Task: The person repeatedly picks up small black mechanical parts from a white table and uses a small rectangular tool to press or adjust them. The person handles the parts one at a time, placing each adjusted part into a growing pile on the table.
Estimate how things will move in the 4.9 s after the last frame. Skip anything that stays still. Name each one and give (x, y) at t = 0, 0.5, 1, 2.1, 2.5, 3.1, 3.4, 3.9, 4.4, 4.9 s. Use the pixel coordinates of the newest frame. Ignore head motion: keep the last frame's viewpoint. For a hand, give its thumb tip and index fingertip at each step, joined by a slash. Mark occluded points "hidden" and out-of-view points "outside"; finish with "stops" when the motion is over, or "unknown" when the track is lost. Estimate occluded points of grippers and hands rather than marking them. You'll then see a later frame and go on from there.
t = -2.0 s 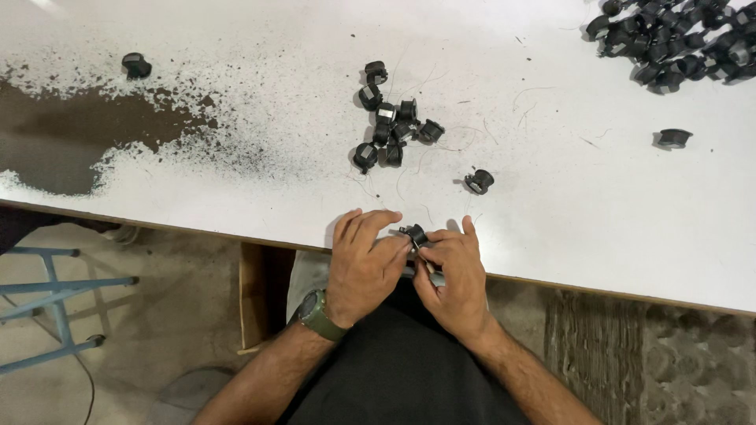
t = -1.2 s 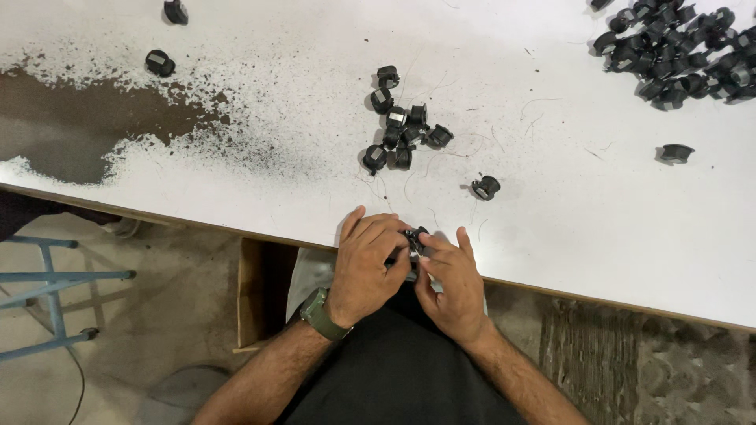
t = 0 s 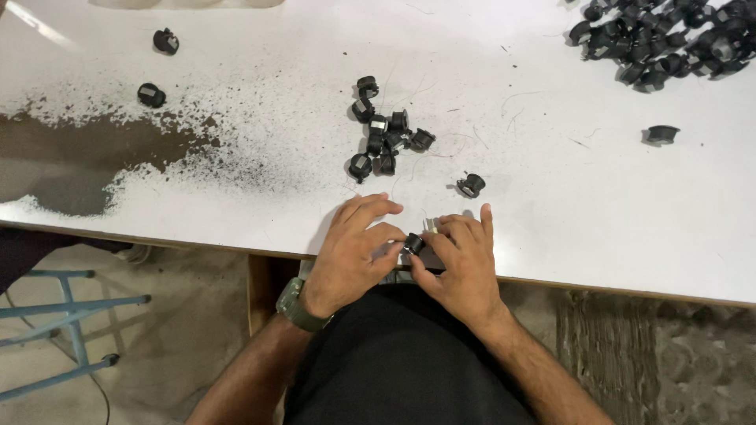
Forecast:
small rectangular blade tool: (431, 227) (425, 229) (438, 255) (472, 233) (459, 224) (434, 236) (428, 238) (431, 234) (431, 284) (430, 285)
black spool-shaped part: (413, 244) (409, 248) (413, 247) (461, 213) (467, 199) stops
black spool-shaped part: (385, 164) (385, 164) (385, 164) (385, 164) (390, 213) (410, 252) (405, 251) stops
left hand: (396, 247)/(398, 240) (395, 246)/(396, 237) (399, 254)/(390, 255) (410, 198)/(386, 193) (391, 229)/(390, 202) (397, 263)/(399, 253) (404, 261)/(395, 238) (390, 278)/(385, 255) (394, 263)/(392, 256) (399, 264)/(399, 259)
right hand: (414, 260)/(423, 237) (414, 266)/(418, 239) (427, 265)/(427, 254) (463, 231)/(466, 221) (451, 249)/(447, 233) (414, 269)/(423, 251) (413, 266)/(422, 251) (415, 263)/(425, 246) (416, 274)/(419, 263) (414, 274)/(416, 263)

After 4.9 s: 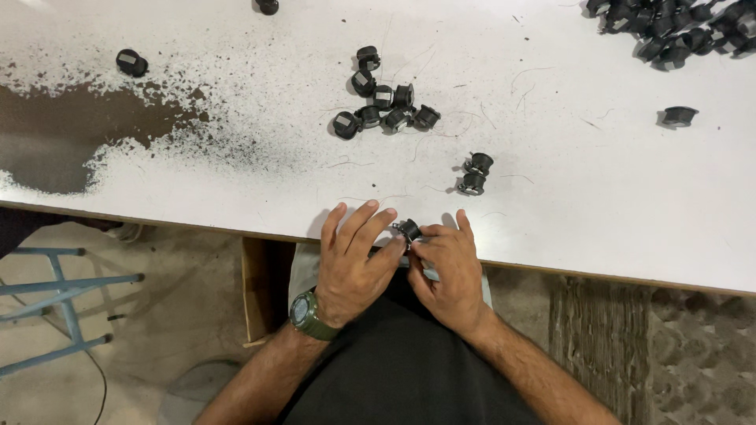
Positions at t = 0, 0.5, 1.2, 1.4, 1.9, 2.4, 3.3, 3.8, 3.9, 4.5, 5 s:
small rectangular blade tool: (429, 269) (426, 271) (430, 269) (431, 270) (428, 264) (434, 206) (419, 214) (424, 213) (423, 213) (430, 272) (451, 259)
black spool-shaped part: (408, 230) (405, 232) (406, 234) (405, 233) (405, 230) (409, 228) (402, 237) (407, 236) (406, 236) (411, 236) (435, 225)
left hand: (397, 248)/(398, 243) (393, 247)/(394, 245) (395, 248)/(398, 244) (396, 249)/(399, 245) (393, 244)/(396, 238) (394, 232)/(391, 214) (386, 237)/(385, 233) (386, 237)/(388, 237) (389, 238)/(389, 237) (397, 243)/(395, 243) (420, 228)/(415, 227)
right hand: (412, 258)/(415, 248) (413, 260)/(415, 258) (416, 257)/(417, 251) (416, 256)/(415, 250) (414, 249)/(411, 244) (408, 246)/(423, 217) (403, 252)/(408, 227) (412, 251)/(414, 225) (413, 252)/(415, 223) (418, 262)/(420, 254) (438, 249)/(438, 239)

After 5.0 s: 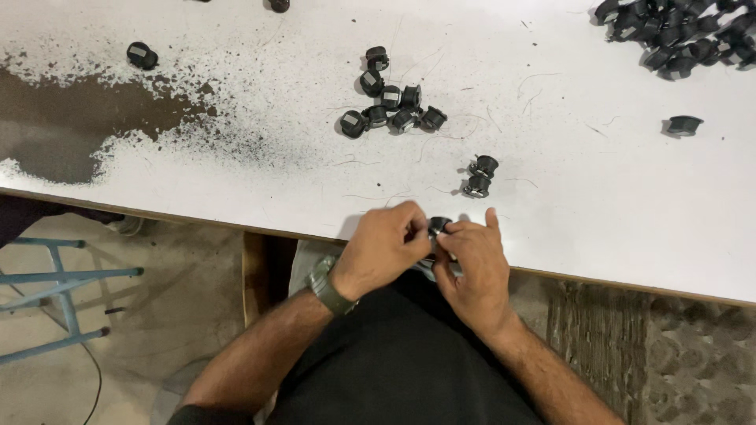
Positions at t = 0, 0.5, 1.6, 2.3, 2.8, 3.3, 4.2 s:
small rectangular blade tool: (452, 261) (493, 206) (447, 215) (463, 219) (443, 265) stops
black spool-shaped part: (438, 227) (490, 181) stops
black spool-shaped part: (432, 118) (428, 165) (427, 229) stops
left hand: (423, 230)/(418, 228) (424, 174)/(435, 157) (414, 241)/(406, 204) (410, 254)/(396, 225) (408, 239)/(409, 227) (414, 239)/(415, 232) (408, 242)/(412, 233)
right hand: (440, 251)/(441, 241) (486, 217)/(484, 202) (424, 243)/(440, 228) (442, 243)/(451, 230) (429, 253)/(436, 243) (428, 253)/(432, 244) (426, 252)/(425, 246)

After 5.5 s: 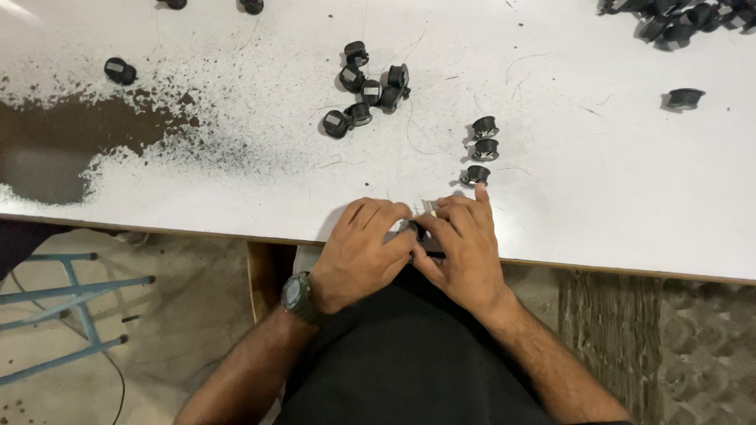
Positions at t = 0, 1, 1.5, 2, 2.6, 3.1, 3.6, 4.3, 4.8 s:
small rectangular blade tool: (430, 209) (438, 267) (478, 214) (445, 198) (430, 208) (439, 263) (436, 266) (431, 270) (442, 236)
black spool-shaped part: (415, 230) (418, 230) (467, 187) (474, 179) stops
black spool-shaped part: (335, 123) (335, 123) (335, 123) (384, 205) (418, 230) stops
left hand: (406, 246)/(408, 236) (405, 238)/(397, 241) (373, 163)/(361, 164) (385, 206)/(395, 193) (400, 247)/(414, 226) (397, 247)/(397, 236) (405, 247)/(406, 240) (399, 240)/(401, 237) (394, 239)/(398, 209)
right hand: (414, 247)/(420, 220) (426, 255)/(427, 245) (468, 205)/(469, 195) (432, 239)/(435, 209) (416, 245)/(426, 219) (424, 256)/(424, 247) (421, 256)/(423, 245) (419, 255)/(419, 253) (437, 244)/(428, 235)

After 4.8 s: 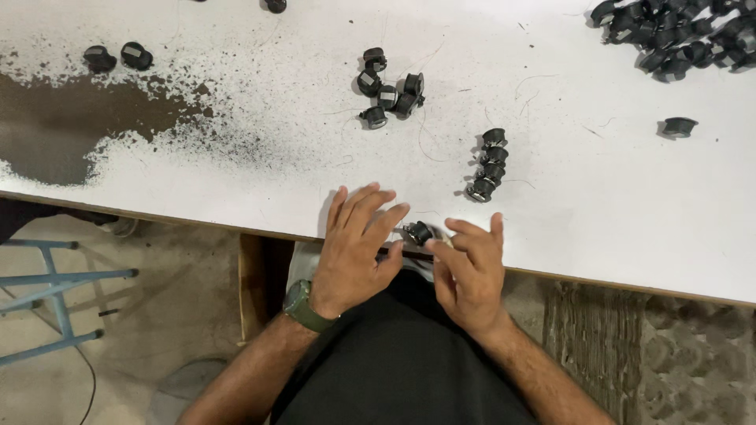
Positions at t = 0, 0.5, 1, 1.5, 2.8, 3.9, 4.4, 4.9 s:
small rectangular blade tool: (443, 243) (441, 217) (430, 219) (435, 218) (433, 221) (437, 277) (482, 220) (429, 218)
black spool-shaped part: (418, 234) (418, 233) (416, 239) (412, 236) (412, 241) (416, 241) (469, 191) (466, 190)
black spool-shaped part: (373, 117) (373, 117) (373, 117) (373, 117) (373, 117) (373, 117) (373, 117) (396, 222)
left hand: (396, 244)/(402, 214) (393, 235)/(396, 230) (406, 241)/(407, 231) (397, 253)/(400, 243) (392, 239)/(386, 233) (400, 250)/(397, 249) (383, 132)/(368, 102) (408, 231)/(399, 202)
right hand: (437, 251)/(430, 242) (415, 246)/(428, 228) (411, 254)/(420, 231) (410, 248)/(420, 227) (412, 254)/(421, 233) (423, 265)/(424, 256) (474, 217)/(474, 204) (408, 260)/(419, 226)

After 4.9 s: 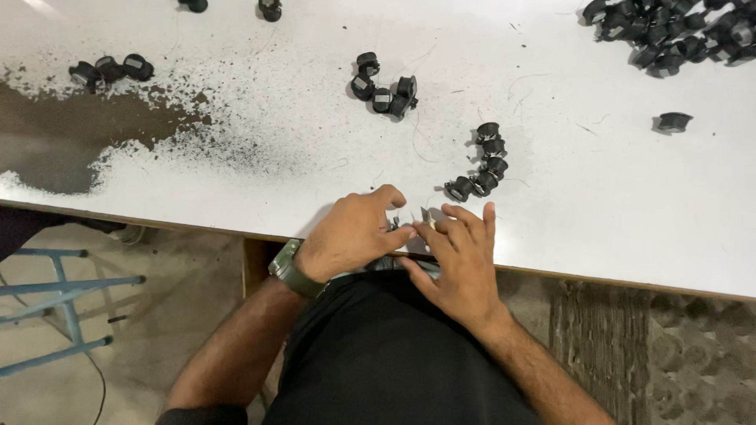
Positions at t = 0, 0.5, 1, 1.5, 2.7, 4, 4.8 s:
small rectangular blade tool: (428, 218) (422, 201) (436, 272) (432, 273) (431, 274) (429, 275) (436, 276)
black spool-shaped part: (392, 223) (413, 232) (410, 233) (409, 232) (406, 231) (404, 234) (402, 236)
left hand: (406, 232)/(397, 204) (397, 250)/(402, 231) (399, 249)/(398, 238) stops
right hand: (408, 261)/(417, 227) (415, 252)/(411, 214) (421, 259)/(427, 249) (417, 260)/(421, 252) stops

